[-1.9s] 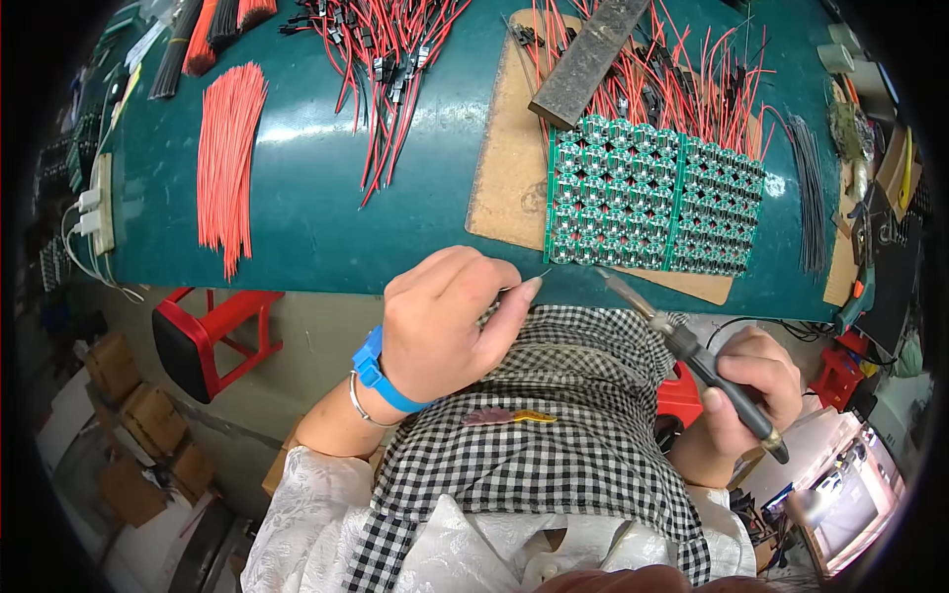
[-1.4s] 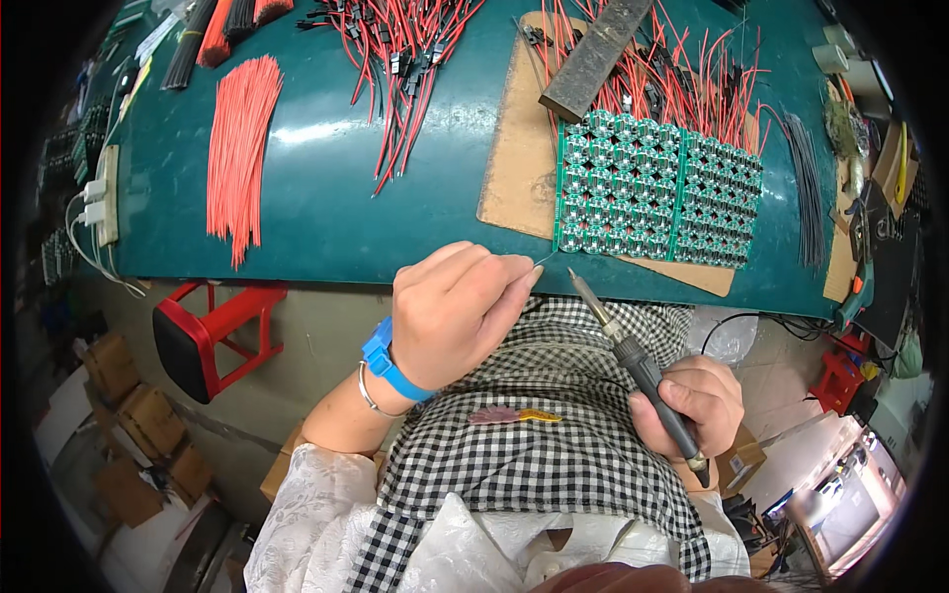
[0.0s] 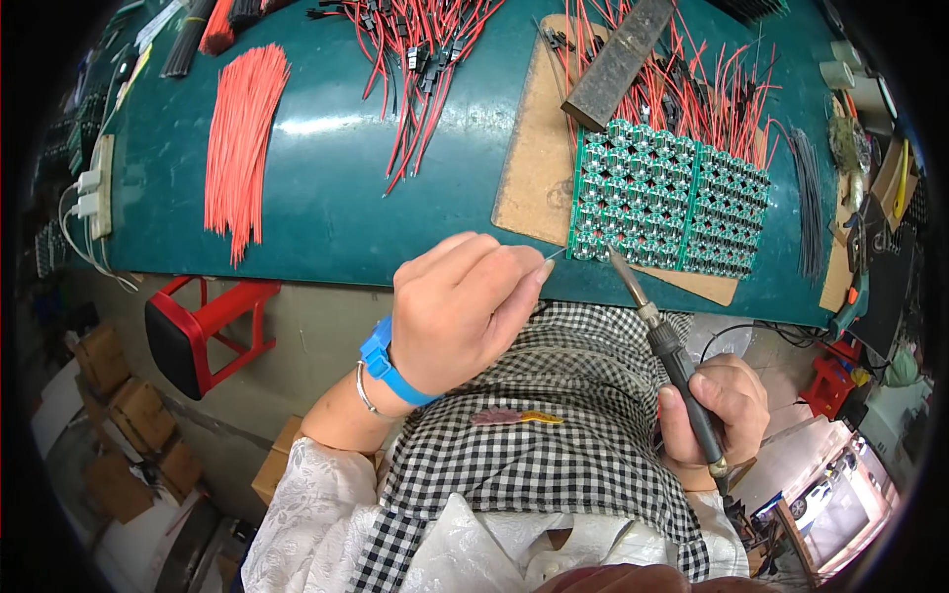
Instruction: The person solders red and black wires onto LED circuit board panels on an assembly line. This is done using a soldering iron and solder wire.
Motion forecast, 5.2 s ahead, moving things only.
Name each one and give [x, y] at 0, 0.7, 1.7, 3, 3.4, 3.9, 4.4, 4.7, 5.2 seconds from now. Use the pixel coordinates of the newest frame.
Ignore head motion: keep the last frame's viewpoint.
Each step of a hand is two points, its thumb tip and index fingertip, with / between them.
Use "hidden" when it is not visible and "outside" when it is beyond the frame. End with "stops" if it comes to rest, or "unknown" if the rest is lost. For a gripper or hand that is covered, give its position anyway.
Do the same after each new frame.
soldering iron: [669, 353] [634, 335] [677, 322] [683, 290] [661, 278] [648, 277] [684, 258] [671, 248] [661, 246]
thin solder wire: [556, 254] [568, 242] [560, 219] [566, 186] [573, 182] [571, 176] [574, 158] [574, 151] [578, 139]
left hand: [534, 263]/[532, 265] [549, 256]/[548, 248] [532, 235]/[536, 232] [541, 200]/[546, 195] [548, 205]/[548, 190] [545, 190]/[545, 182] [546, 173]/[549, 168] [552, 166]/[552, 159] [559, 151]/[557, 145]
right hand: [660, 387]/[701, 385] [626, 361]/[659, 361] [661, 359]/[714, 346] [671, 329]/[716, 316] [647, 313]/[688, 299] [636, 320]/[680, 300] [669, 293]/[721, 276] [653, 276]/[700, 263] [645, 279]/[683, 261]

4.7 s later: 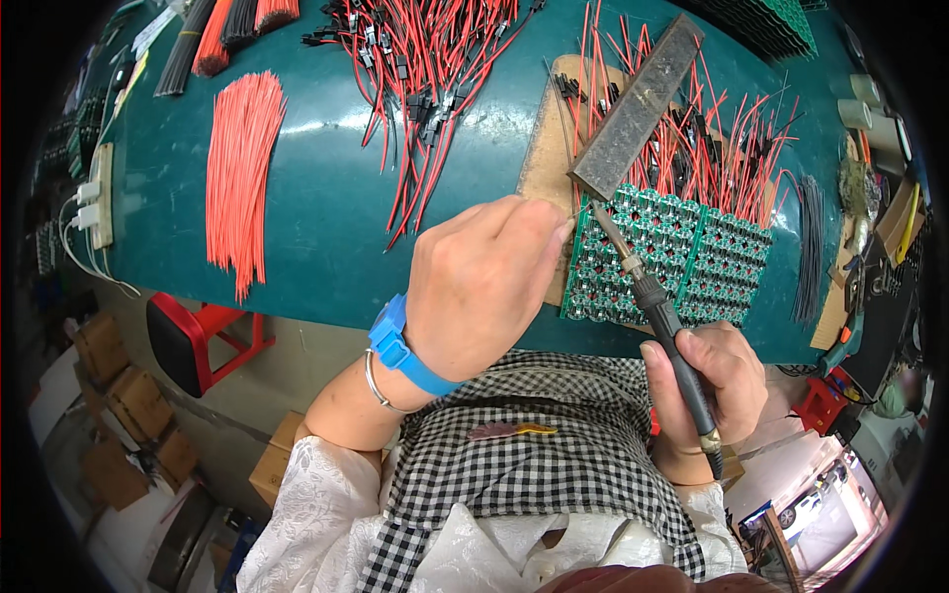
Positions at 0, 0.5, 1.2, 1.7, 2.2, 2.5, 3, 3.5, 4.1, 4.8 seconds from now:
soldering iron: [663, 319] [653, 318] [776, 325] [794, 176] [662, 113] [640, 129] [638, 128] [608, 106] [732, 55] [851, 293]
thin solder wire: [578, 213] [583, 200] [547, 223] hidden hidden hidden hidden hidden hidden hidden
dark flat metal bar: [636, 107] [636, 107] [636, 107] [636, 107] [636, 107] [636, 107] [636, 107] [642, 98] [678, 110] [843, 273]
left hand: [555, 226]/[555, 223] [563, 211]/[561, 207] [522, 232]/[527, 227] [613, 291]/[623, 282] [618, 295]/[615, 291] [614, 297]/[612, 293] [609, 296]/[620, 288] [612, 290]/[621, 286] [609, 283]/[620, 277] [611, 273]/[619, 271]
right hand: [643, 342]/[688, 339] [634, 345]/[671, 339] [767, 369]/[801, 353] [752, 225]/[772, 210] [681, 185]/[664, 161] [677, 199]/[657, 178] [680, 202]/[660, 185] [658, 174]/[644, 151] [750, 128]/[719, 84] [826, 292]/[851, 270]

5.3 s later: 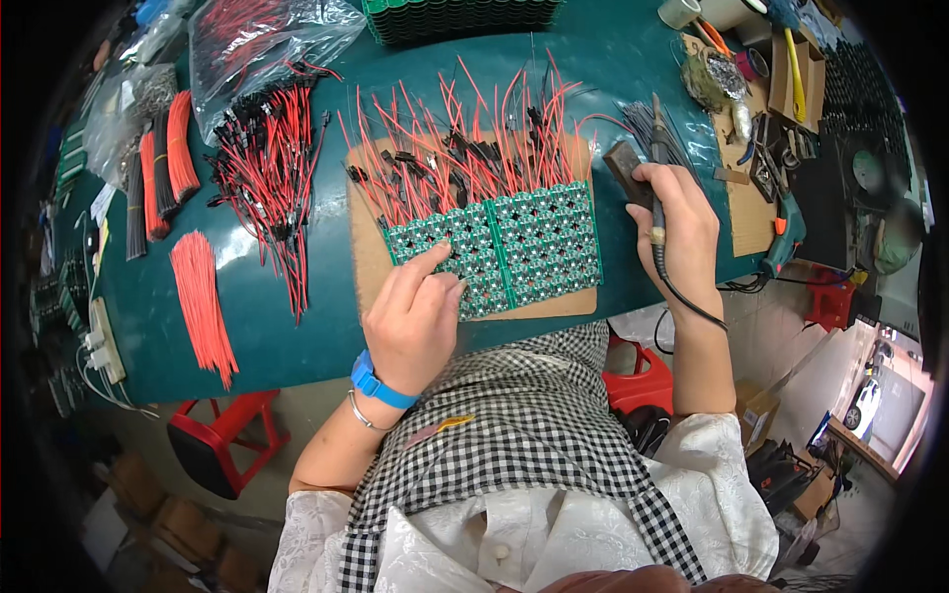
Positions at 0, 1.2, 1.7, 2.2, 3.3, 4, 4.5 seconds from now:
soldering iron: [658, 178] [666, 184] [602, 205] [607, 184] [603, 205] [636, 240] [686, 242]
green circuit board panel with wires: [497, 252] [497, 252] [500, 257] [520, 233] [545, 244] [574, 251] [610, 255]
left hand: [455, 284]/[450, 283] [430, 261]/[424, 255] [434, 206]/[449, 193] [460, 263]/[467, 245] [490, 274]/[496, 261] [533, 293]/[537, 285] [588, 287]/[588, 285]
right hand: [645, 209]/[646, 174] [622, 213]/[639, 186] [558, 252]/[568, 222] [554, 230]/[563, 202] [523, 315]/[571, 231] [550, 385]/[603, 300] [594, 396]/[696, 283]

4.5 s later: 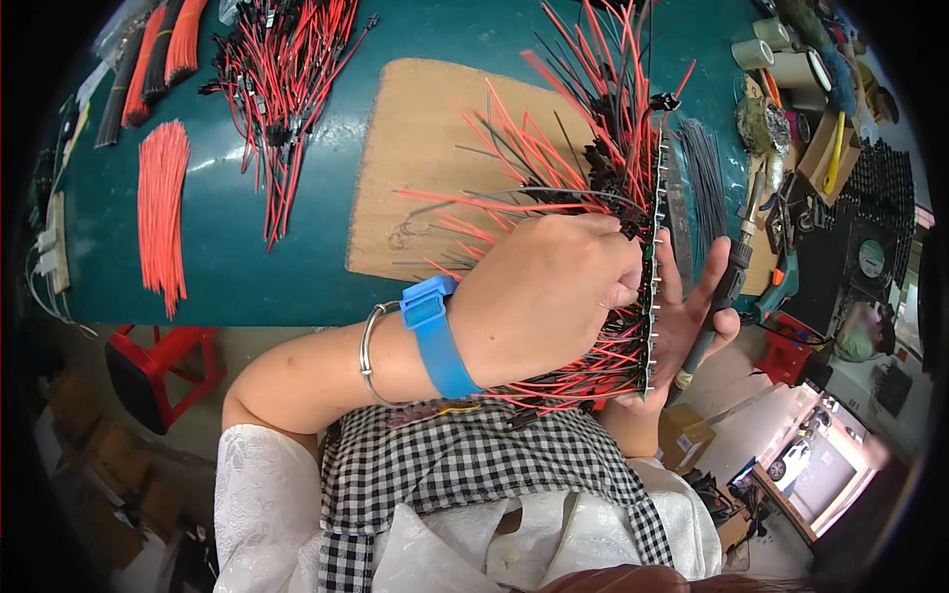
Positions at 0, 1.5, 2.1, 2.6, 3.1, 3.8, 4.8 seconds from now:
soldering iron: [733, 270] [744, 274] [739, 268] [742, 269] [735, 270] [641, 278] [641, 296]
green circuit board panel with wires: [654, 259] [690, 266] [677, 265] [681, 266] [675, 266] [598, 241] [601, 243]
left hand: [624, 285]/[625, 284] [644, 296]/[667, 296] [639, 299]/[658, 293] [644, 304]/[662, 295] [630, 302]/[655, 293] [531, 271]/[544, 266] [525, 279]/[546, 273]
right hand: [599, 400]/[730, 311] [654, 403]/[755, 294] [633, 414]/[749, 297] [645, 411]/[753, 294] [627, 412]/[739, 298] [523, 371]/[597, 321] [525, 372]/[599, 344]

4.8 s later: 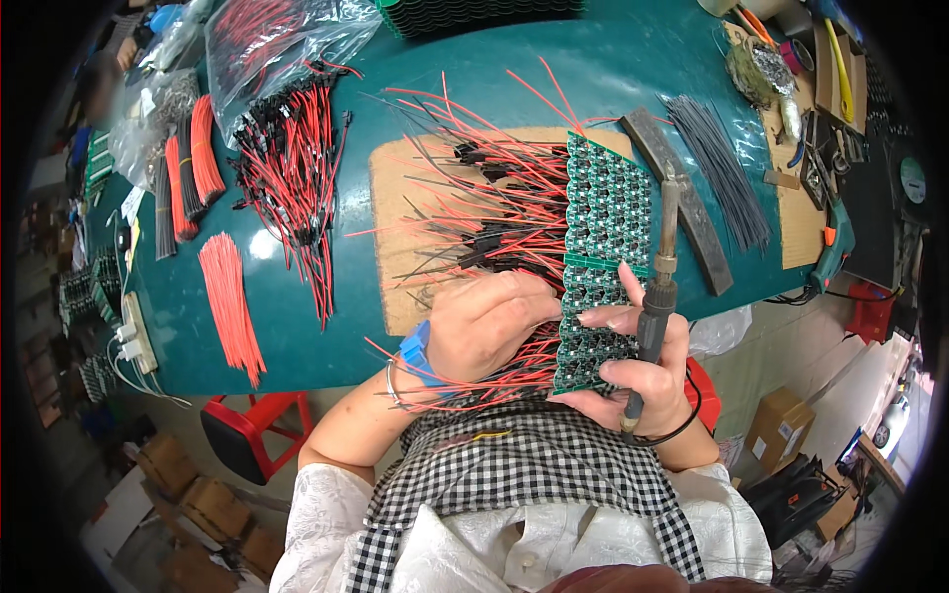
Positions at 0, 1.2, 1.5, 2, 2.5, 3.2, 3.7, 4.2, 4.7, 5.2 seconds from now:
soldering iron: [655, 308] [570, 273] [579, 276] [580, 278] [625, 267] [647, 316] [642, 313] [637, 312] [632, 316] [654, 312]
green circuit board panel with wires: [603, 264] [575, 242] [576, 237] [570, 239] stops
left hand: [541, 315]/[552, 307] [440, 271]/[449, 267] [379, 321]/[387, 320] [498, 308]/[504, 289] [502, 308]/[501, 304] [494, 302]/[496, 295] [495, 292]/[513, 271] [496, 295]/[510, 276] [495, 299]/[501, 284] [492, 300]/[502, 283]
right hand: [555, 402]/[610, 369] [532, 364]/[537, 323] [533, 364]/[540, 326] [533, 366]/[540, 327] [575, 380]/[590, 310] [685, 330]/[664, 298] [675, 325]/[656, 293] [662, 323]/[650, 294] [653, 336]/[642, 305] [688, 331]/[670, 296]

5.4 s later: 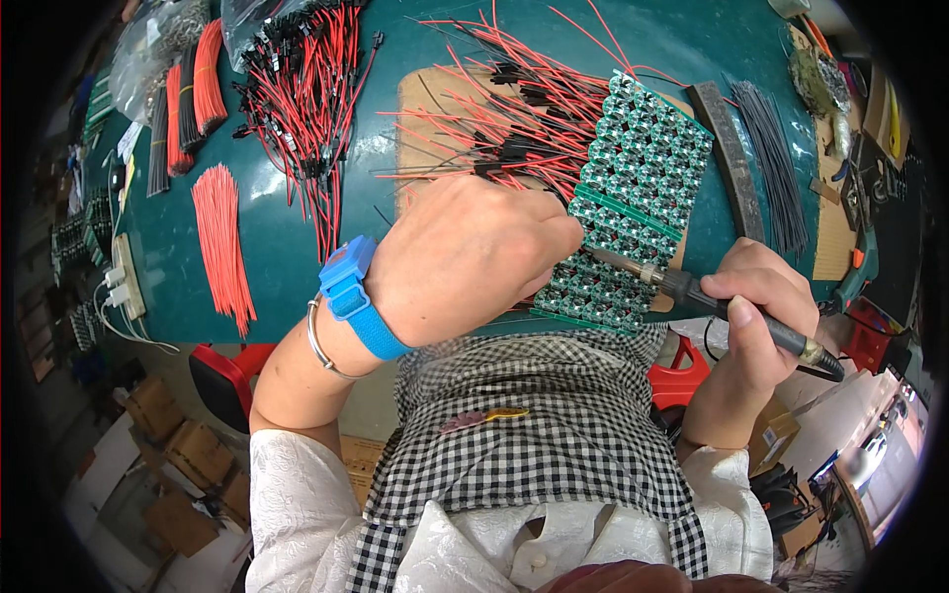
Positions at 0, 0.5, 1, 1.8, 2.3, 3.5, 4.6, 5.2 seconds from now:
soldering iron: [700, 295] [681, 298] [711, 296] [702, 279] [783, 178] [691, 218] [710, 261] [717, 252]
thin solder wire: hidden hidden hidden hidden hidden [378, 302] [559, 231] [564, 250]
green circuit board panel with wires: [629, 211] [629, 211] [629, 211] [629, 211] [629, 211] [536, 241] [525, 240] [529, 232]
left hand: [529, 260]/[543, 242] [535, 256]/[543, 240] [525, 255]/[550, 233] [524, 253]/[537, 241] [542, 367]/[540, 352] [408, 291]/[398, 279] [532, 247]/[529, 243] [536, 263]/[536, 262]
right hand: [728, 316]/[713, 278] [698, 327]/[692, 291] [746, 322]/[728, 281] [742, 297]/[721, 263] [777, 210]/[771, 162] [617, 262]/[657, 224] [641, 295]/[680, 277] [697, 327]/[693, 270]

